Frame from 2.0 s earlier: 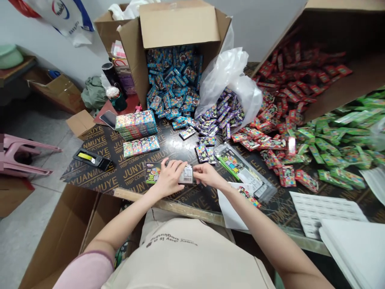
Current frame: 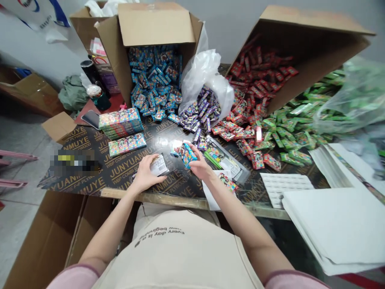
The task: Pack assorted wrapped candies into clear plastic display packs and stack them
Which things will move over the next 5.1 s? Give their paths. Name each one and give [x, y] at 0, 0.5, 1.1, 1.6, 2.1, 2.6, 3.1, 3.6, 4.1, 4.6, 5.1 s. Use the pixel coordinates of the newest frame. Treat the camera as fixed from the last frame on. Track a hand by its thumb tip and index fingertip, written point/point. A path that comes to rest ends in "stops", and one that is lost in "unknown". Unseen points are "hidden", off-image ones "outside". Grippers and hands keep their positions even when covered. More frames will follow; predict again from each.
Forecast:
clear plastic display pack with printed card: [149, 170] [170, 176] [164, 179] [156, 173] [164, 173] [168, 175] [151, 171] [147, 172] [154, 175] [170, 172] [181, 175]
blue wrapped candy: [188, 156] [196, 171] [180, 177] hidden hidden hidden hidden hidden hidden hidden hidden
purple wrapped candy: hidden [191, 149] [191, 149] [189, 158] [190, 174] hidden hidden hidden hidden hidden hidden
red wrapped candy: hidden hidden hidden hidden hidden [240, 137] [188, 180] [186, 187] [190, 177] [197, 176] [206, 178]
left hand: [164, 175]/[161, 156] [184, 188]/[181, 164] [177, 190]/[181, 167] [168, 179]/[173, 158] [177, 182]/[184, 158] [183, 181]/[184, 157] [165, 173]/[168, 153] [161, 175]/[166, 155] [167, 181]/[175, 158] [181, 183]/[193, 160] [191, 184]/[195, 159]
right hand: [187, 163]/[183, 142] [196, 185]/[196, 155] [186, 165]/[185, 148] [186, 165]/[186, 143] [186, 186]/[186, 162] [233, 138]/[233, 132] [189, 171]/[187, 167] [185, 197]/[181, 176] [191, 185]/[187, 166] [198, 185]/[195, 165] [200, 190]/[205, 165]

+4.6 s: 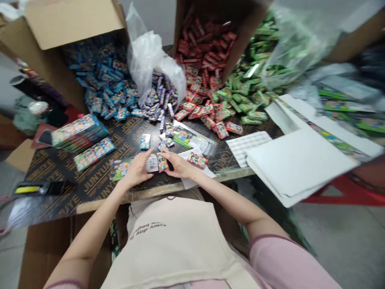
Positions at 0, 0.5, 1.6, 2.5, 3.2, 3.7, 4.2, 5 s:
clear plastic display pack with printed card: [136, 168] [148, 167] [135, 174] [131, 177] [140, 172] [157, 165] [159, 166] [162, 167]
green wrapped candy: hidden hidden hidden [161, 161] [158, 166] [156, 154] hidden hidden
left hand: [152, 174]/[154, 149] [161, 172]/[157, 148] [160, 169]/[160, 153] [157, 161]/[156, 161] [149, 179]/[146, 151] [143, 150]/[149, 151] [151, 149]/[150, 150] [156, 153]/[160, 154]

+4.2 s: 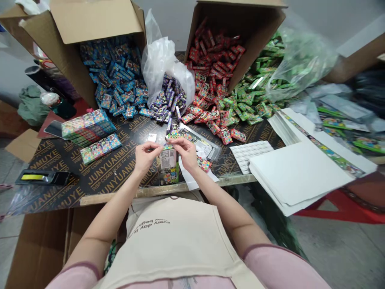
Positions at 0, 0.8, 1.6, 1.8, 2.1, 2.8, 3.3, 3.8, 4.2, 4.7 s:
clear plastic display pack with printed card: [169, 164] [171, 165] [169, 166] [169, 168] [168, 168] [143, 165] [145, 160] [161, 169] [162, 172] [162, 172]
left hand: [163, 147]/[161, 147] [167, 151]/[170, 153] [165, 151]/[164, 154] [163, 153]/[165, 154] [168, 151]/[164, 154] [151, 174]/[156, 160] [157, 154]/[156, 147] [158, 154]/[157, 153] [159, 162]/[159, 162] [156, 163]/[165, 163]
right hand: [173, 144]/[173, 143] [182, 146]/[176, 146] [183, 142]/[185, 144] [167, 148]/[172, 147] [164, 150]/[170, 148] [180, 158]/[179, 158] [181, 151]/[182, 148] [166, 151]/[169, 143] [168, 156]/[168, 151] [174, 151]/[173, 149]

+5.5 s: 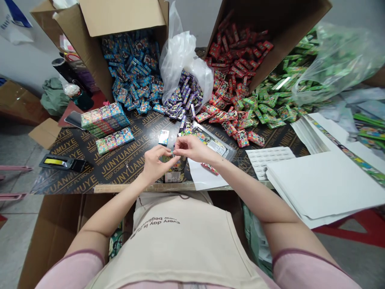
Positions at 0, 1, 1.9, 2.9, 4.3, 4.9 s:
clear plastic display pack with printed card: [174, 167] [112, 141] [114, 136] stops
clear plastic display pack with printed card: [212, 143] [206, 138] [174, 141] [176, 166] [177, 163] [179, 165]
left hand: [176, 156]/[172, 158] [124, 144]/[128, 136] [166, 140]/[186, 143] [176, 163]/[180, 165] [172, 145]/[175, 146] [177, 153]/[175, 152]
right hand: [172, 153]/[177, 153] [207, 145]/[217, 134] [182, 145]/[189, 145] [178, 154]/[180, 136] [189, 142]/[179, 148] [186, 152]/[183, 151]

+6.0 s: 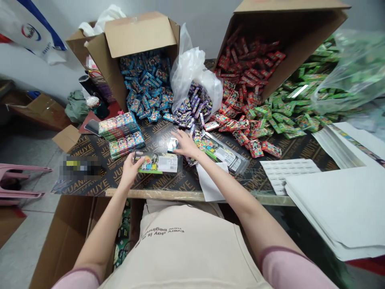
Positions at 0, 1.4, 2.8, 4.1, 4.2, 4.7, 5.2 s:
clear plastic display pack with printed card: [156, 164] [158, 171] [152, 172] [156, 172] [156, 173] [157, 175] [157, 178]
blue wrapped candy: [173, 144] [176, 173] hidden hidden hidden hidden hidden
purple wrapped candy: [191, 159] [191, 159] [188, 162] [182, 173] [181, 174] [183, 174] [185, 176]
left hand: [145, 158]/[142, 153] [169, 183]/[174, 156] [171, 159]/[168, 153] [165, 183]/[168, 155] [165, 185]/[170, 157] [167, 186]/[169, 158] [168, 190]/[170, 162]
right hand: [173, 150]/[171, 132] [177, 186]/[175, 160] [175, 178]/[179, 166] [185, 184]/[179, 161] [184, 184]/[178, 162] [185, 185]/[180, 161] [185, 187]/[182, 163]

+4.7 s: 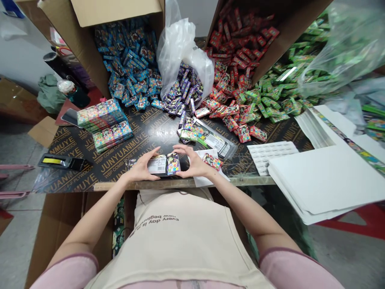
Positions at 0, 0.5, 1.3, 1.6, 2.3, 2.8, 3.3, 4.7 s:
clear plastic display pack with printed card: [147, 166] [148, 169] [149, 165] [150, 161] [151, 160] [146, 161] [151, 160] [157, 159]
red wrapped candy: hidden hidden hidden hidden [205, 139] [178, 158] [177, 159] hidden
left hand: [158, 177]/[160, 147] [160, 180]/[160, 152] [161, 176]/[157, 145] [166, 169]/[159, 140] [181, 156]/[178, 149] [172, 154]/[173, 154] [162, 170]/[162, 141] [168, 165]/[167, 145]
right hand: [176, 174]/[171, 150] [176, 176]/[172, 152] [174, 176]/[172, 154] [175, 168]/[175, 148] [200, 145]/[210, 124] [180, 168]/[178, 144] [176, 169]/[175, 146] [251, 118]/[271, 108]

